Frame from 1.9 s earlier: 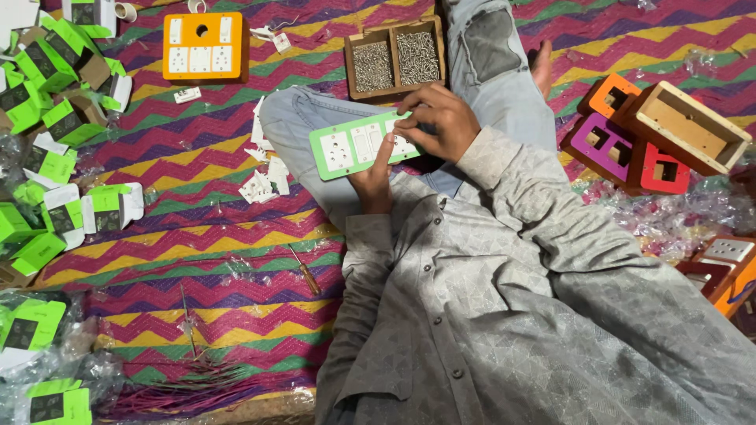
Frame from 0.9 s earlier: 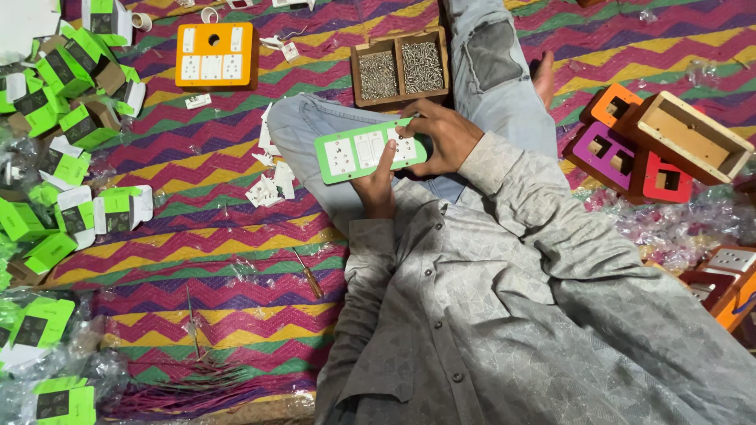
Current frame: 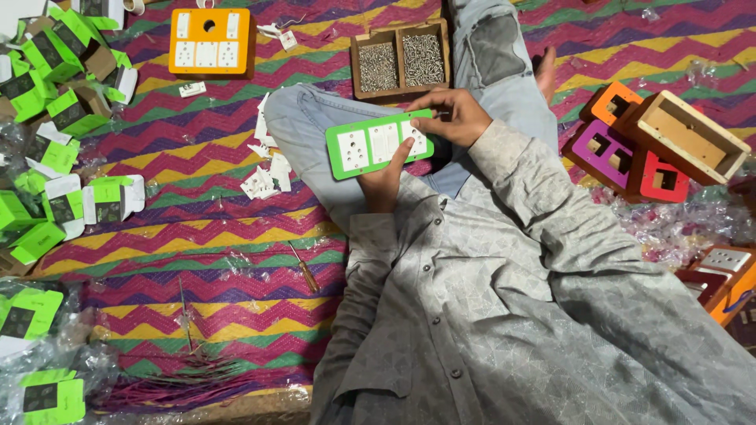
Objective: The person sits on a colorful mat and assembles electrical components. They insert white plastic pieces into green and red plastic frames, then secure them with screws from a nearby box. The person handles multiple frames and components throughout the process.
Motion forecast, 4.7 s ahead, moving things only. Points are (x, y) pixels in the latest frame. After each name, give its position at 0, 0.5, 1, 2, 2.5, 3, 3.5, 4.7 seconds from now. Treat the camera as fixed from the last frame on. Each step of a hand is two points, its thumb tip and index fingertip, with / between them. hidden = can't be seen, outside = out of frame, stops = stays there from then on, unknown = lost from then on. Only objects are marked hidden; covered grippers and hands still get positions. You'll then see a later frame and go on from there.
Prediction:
green switch plate with white sockets: (379, 143) (380, 144) (368, 140) (397, 137) (363, 141) (371, 151) (372, 149) (376, 147)
left hand: (408, 143)/(392, 128) (409, 145)/(394, 130) (390, 141)/(377, 129) (413, 157)/(388, 119) (333, 132)/(364, 113) (337, 138)/(373, 116) (340, 136)/(370, 113) (343, 131)/(378, 122)
right hand: (414, 125)/(407, 113) (417, 131)/(410, 117) (410, 117)/(419, 128) (430, 92)/(422, 114) (397, 74)/(399, 73) (383, 72)/(387, 69) (375, 49)/(378, 45) (384, 118)/(377, 108)

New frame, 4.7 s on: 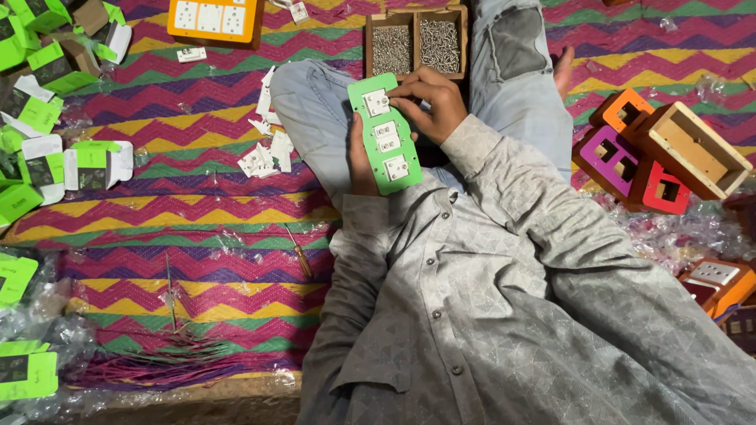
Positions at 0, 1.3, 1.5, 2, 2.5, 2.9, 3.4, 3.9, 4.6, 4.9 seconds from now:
green switch plate with white sockets: (385, 133) (382, 134) (382, 135) (381, 135) (380, 135) (378, 135) (401, 116) (395, 145) stops
left hand: (353, 114)/(390, 108) (348, 117)/(390, 105) (348, 117)/(392, 106) (345, 118)/(390, 106) (344, 118)/(388, 105) (344, 120)/(386, 106) (351, 119)/(361, 96) (380, 119)/(391, 107) (381, 119)/(389, 114) (382, 118)/(388, 114)
right hand: (397, 104)/(392, 92) (399, 113)/(393, 97) (398, 111)/(396, 102) (402, 114)/(394, 95) (398, 114)/(395, 104) (399, 106)/(402, 101) (401, 108)/(408, 80) (418, 54)/(424, 60) (436, 52)/(432, 45) (426, 38)/(429, 34)

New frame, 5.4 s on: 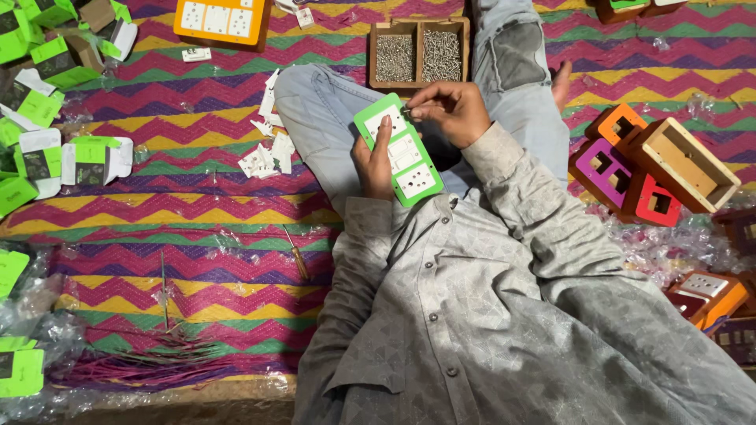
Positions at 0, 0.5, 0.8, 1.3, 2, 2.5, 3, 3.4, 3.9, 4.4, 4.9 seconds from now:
green switch plate with white sockets: (399, 150) (399, 151) (398, 151) (397, 150) (418, 139) (457, 145) (359, 101) (333, 104) stops
left hand: (386, 121)/(392, 117) (386, 122)/(392, 120) (386, 122)/(391, 120) (381, 123)/(387, 119) (416, 131)/(394, 99) (449, 167)/(422, 120) (350, 139)/(371, 122) (318, 133)/(355, 108) (316, 133)/(350, 106) (311, 136)/(339, 107) (314, 134)/(336, 105)
right hand: (418, 111)/(413, 104) (410, 115)/(405, 111) (407, 117)/(400, 111) (403, 117)/(412, 115) (439, 122)/(433, 124) (503, 98)/(465, 123) (397, 57)/(391, 58) (387, 75)/(390, 71) (394, 60)/(400, 50) (376, 119)/(374, 112) (372, 130)/(367, 121)

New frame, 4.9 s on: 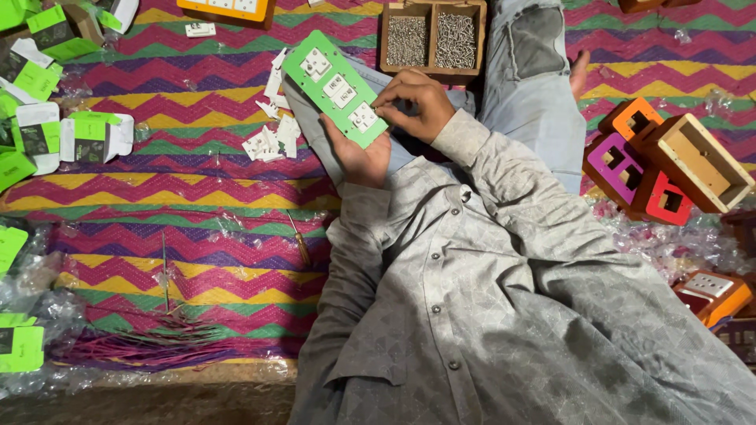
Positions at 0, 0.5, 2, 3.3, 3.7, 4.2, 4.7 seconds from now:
green switch plate with white sockets: (337, 89) (339, 88) (337, 88) (351, 81) (464, 124) (491, 128) (543, 129)
left hand: (321, 116)/(344, 87) (323, 115)/(346, 87) (319, 115)/(347, 87) (343, 125)/(353, 94) (433, 142)/(413, 118) (457, 162)/(396, 109) (436, 145)/(386, 100)
right hand: (382, 114)/(377, 104) (382, 114)/(374, 104) (386, 132)/(387, 116) (397, 135)/(399, 91) (450, 137)/(442, 104) (498, 153)/(520, 88) (530, 156)/(585, 95)

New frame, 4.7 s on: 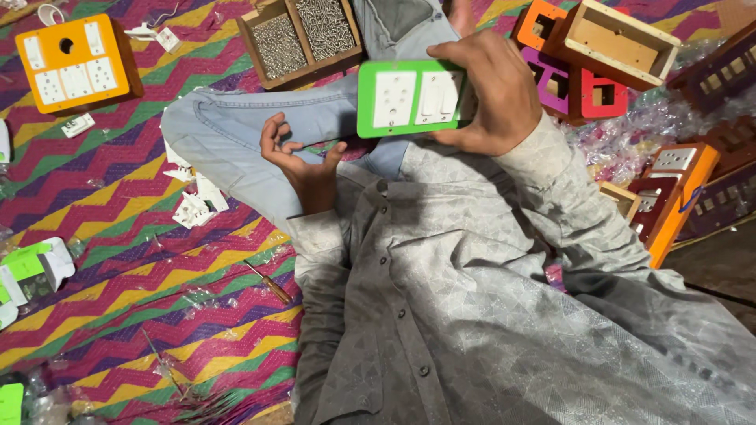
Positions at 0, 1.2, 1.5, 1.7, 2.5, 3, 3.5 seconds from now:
green switch plate with white sockets: (423, 98) (638, 38) (637, 39) (633, 40) (619, 44) (616, 39) (589, 36)
open wooden switch box: (619, 45) (619, 45) (619, 45) (619, 45) (596, 59) (591, 58) (574, 66)
left hand: (348, 142)/(275, 123) (326, 135)/(277, 125) stops
right hand: (426, 128)/(443, 51) (650, 31)/(642, 25) (644, 32)/(633, 28) (637, 33)/(629, 35) (616, 39)/(696, 16) (618, 24)/outside (589, 73)/(616, 13)

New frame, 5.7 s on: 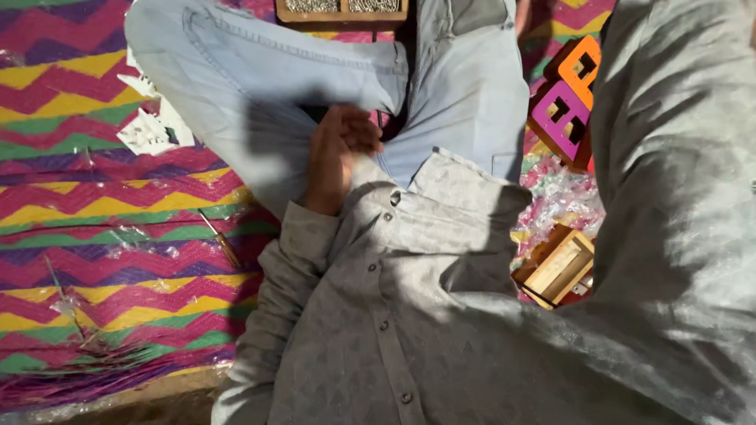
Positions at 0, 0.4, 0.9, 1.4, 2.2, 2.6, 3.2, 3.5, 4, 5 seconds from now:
red three-slot faceplate: (592, 163) (592, 163) (592, 163) (592, 163) (634, 113) (535, 93) (261, 108) (208, 77) (197, 59) (272, 152)
open wooden switch box: hidden (597, 136) (597, 136) (597, 136) (592, 120) (472, 80) (233, 84) (223, 87) (238, 83) (220, 62)
left hand: (329, 111)/(363, 117) (330, 121)/(358, 124) (325, 114)/(355, 116) (317, 111)/(343, 123) (324, 97)/(348, 98) (410, 145)/(410, 104) (240, 114)/(222, 69) (185, 79)/(169, 50) (167, 71)/(151, 40) (334, 57)/(349, 46)
right hand: (608, 17)/outside (611, 4)/outside (611, 40)/outside (612, 120)/(664, 66) (586, 134)/(639, 125) (465, 128)/(541, 63) (343, 119)/(347, 54) (347, 129)/(343, 84) (348, 119)/(346, 84) (367, 68)/(373, 46)

